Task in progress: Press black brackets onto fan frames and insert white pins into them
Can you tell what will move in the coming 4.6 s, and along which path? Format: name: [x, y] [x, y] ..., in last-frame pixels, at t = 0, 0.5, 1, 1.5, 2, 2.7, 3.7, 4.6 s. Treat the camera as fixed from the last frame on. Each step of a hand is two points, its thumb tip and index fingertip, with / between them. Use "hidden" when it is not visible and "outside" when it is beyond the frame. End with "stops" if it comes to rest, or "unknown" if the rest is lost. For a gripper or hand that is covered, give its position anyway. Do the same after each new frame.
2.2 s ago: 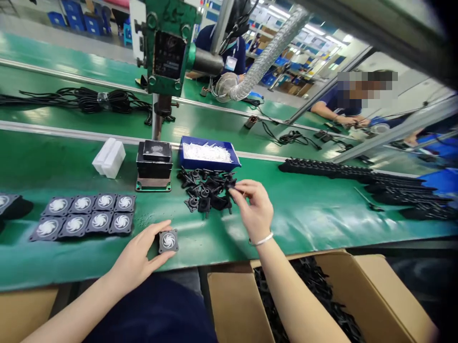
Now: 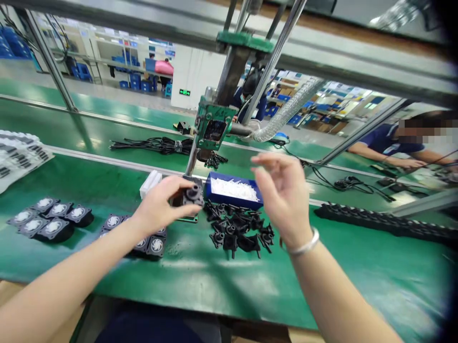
black fan frame with white rotor: [189, 199] [190, 177] [192, 177] [204, 218] [300, 243] [309, 244] stops
black plastic bracket: [194, 193] [192, 171] [194, 171] [212, 214] [313, 240] [319, 240] stops
black fan frame with white rotor: [156, 245] [156, 245] [156, 245] [156, 245] [156, 245] [182, 266] [188, 266] [183, 265]
black plastic bracket: hidden hidden hidden hidden hidden [232, 251] [205, 263] [188, 260]
press lever with red knob: [276, 59] [307, 71] [343, 84] [280, 50] [280, 50] [280, 50] hidden hidden
left hand: [198, 209]/[194, 191] [202, 180]/[197, 169] [202, 180]/[196, 169] [214, 220]/[211, 205] [165, 255]/[172, 224] [184, 275]/[186, 245] [190, 280]/[189, 242] [190, 276]/[189, 243]

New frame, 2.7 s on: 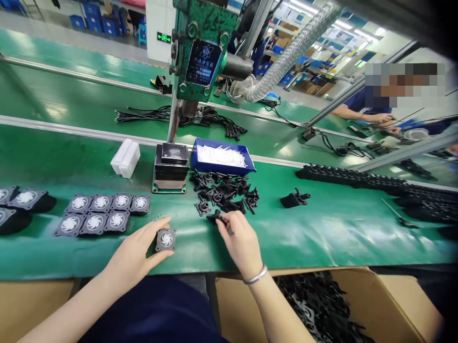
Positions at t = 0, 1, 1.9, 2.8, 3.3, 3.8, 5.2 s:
black fan frame with white rotor: [166, 239] [172, 238] [165, 236] [167, 141] [171, 137] [172, 139] [305, 195]
black plastic bracket: [217, 218] [183, 230] [164, 225] [163, 123] [170, 121] [174, 125] [315, 192]
press lever with red knob: [256, 24] hidden hidden outside hidden hidden outside
left hand: [168, 248]/[169, 219] [175, 250]/[171, 216] [175, 248]/[172, 217] [179, 148]/[172, 131] [184, 145]/[177, 131] [183, 145]/[176, 130] [207, 239]/[214, 228]
right hand: [219, 220]/[218, 218] [190, 240]/[192, 235] [171, 242]/[172, 235] unknown

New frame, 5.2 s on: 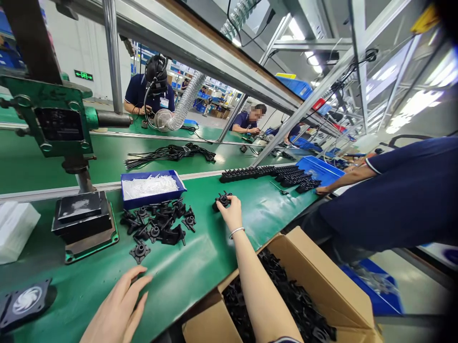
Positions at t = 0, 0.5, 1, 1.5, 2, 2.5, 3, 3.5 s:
black fan frame with white rotor: [218, 206] [232, 187] [233, 184] hidden hidden hidden hidden hidden
black plastic bracket: [224, 202] [237, 183] [237, 181] hidden hidden hidden hidden hidden
black fan frame with white rotor: [223, 203] [236, 185] [236, 181] hidden hidden hidden hidden hidden
black plastic bracket: [227, 199] [240, 182] [240, 179] hidden hidden hidden hidden hidden
black fan frame with white rotor: [27, 300] [27, 300] [27, 300] [54, 308] [83, 316] [91, 321] [85, 323] [82, 327]
black plastic bracket: hidden hidden [197, 212] [193, 206] [123, 310] [104, 311] [78, 320] [80, 322]
right hand: [218, 201]/[225, 198] [235, 178]/[239, 180] [193, 211]/[194, 206] [194, 210]/[192, 210] [128, 292]/[127, 282] [105, 318]/[105, 308] [86, 321]/[84, 311] [80, 334]/[80, 322]

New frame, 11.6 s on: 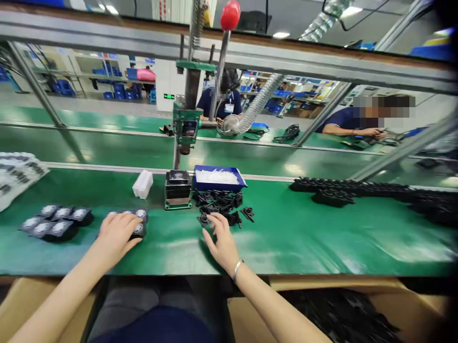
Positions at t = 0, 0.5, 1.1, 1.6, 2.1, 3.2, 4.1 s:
black fan frame with white rotor: [138, 229] [160, 232] [186, 236] [188, 237] [184, 237] [187, 236] [183, 234]
black plastic bracket: [204, 220] [197, 221] [197, 221] [209, 221] [188, 235] [198, 225] [189, 237]
right hand: [209, 231]/[207, 216] [195, 223]/[197, 212] [196, 224]/[199, 218] [206, 221]/[210, 219] [185, 237]/[187, 231] [193, 224]/[196, 220] [183, 237]/[186, 230]

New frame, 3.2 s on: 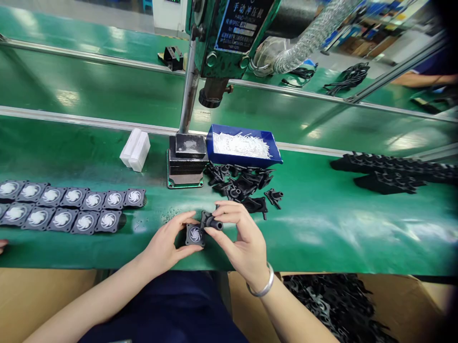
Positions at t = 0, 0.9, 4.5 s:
black plastic bracket: [212, 223] [196, 232] hidden
right hand: [207, 229]/[213, 225] [191, 244]/[196, 236] unknown

